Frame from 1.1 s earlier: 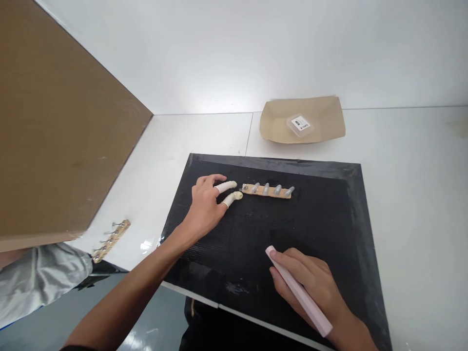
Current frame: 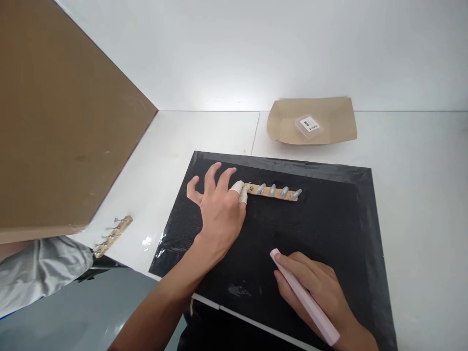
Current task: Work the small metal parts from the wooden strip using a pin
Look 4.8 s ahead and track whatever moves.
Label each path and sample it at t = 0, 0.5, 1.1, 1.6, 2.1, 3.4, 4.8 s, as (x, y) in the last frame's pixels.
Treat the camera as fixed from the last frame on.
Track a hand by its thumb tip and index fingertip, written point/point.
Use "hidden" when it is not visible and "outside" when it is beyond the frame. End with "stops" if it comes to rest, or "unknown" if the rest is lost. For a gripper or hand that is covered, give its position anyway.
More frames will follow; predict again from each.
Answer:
left hand: (235, 192)/(246, 194) (235, 203)/(244, 208) (238, 197)/(248, 191) (241, 194)/(246, 192) (244, 198)/(241, 199) (247, 186)/(246, 183) (240, 194)/(248, 181)

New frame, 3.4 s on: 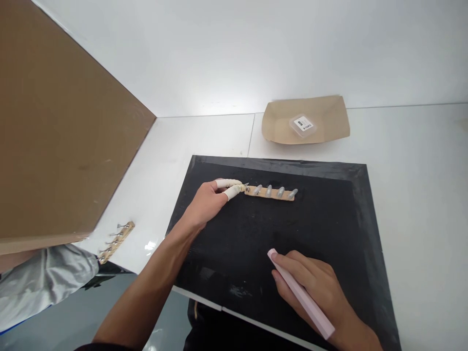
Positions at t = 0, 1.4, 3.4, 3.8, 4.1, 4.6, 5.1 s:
pink nail buffer block: (301, 293) (299, 293) (379, 221) (287, 309) (348, 212) (231, 295) (213, 255)
left hand: (244, 188)/(243, 184) (238, 196)/(245, 183) unknown
right hand: (278, 268)/(269, 257) (278, 269)/(269, 258) (316, 215)/(332, 198) (249, 277)/(251, 261) (305, 214)/(314, 195) (236, 274)/(218, 258) (244, 275)/(216, 239)

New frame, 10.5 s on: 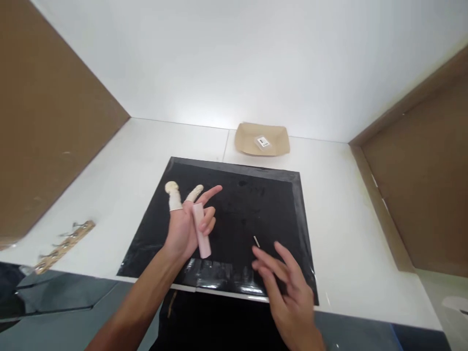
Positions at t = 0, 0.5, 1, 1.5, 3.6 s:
pink nail buffer block: hidden (192, 220) (174, 221) (163, 205) (269, 239)
right hand: (267, 276)/(275, 249) (204, 237)/(196, 215) (184, 233)/(164, 222) (152, 210)/(158, 211) (272, 228)/(251, 199)

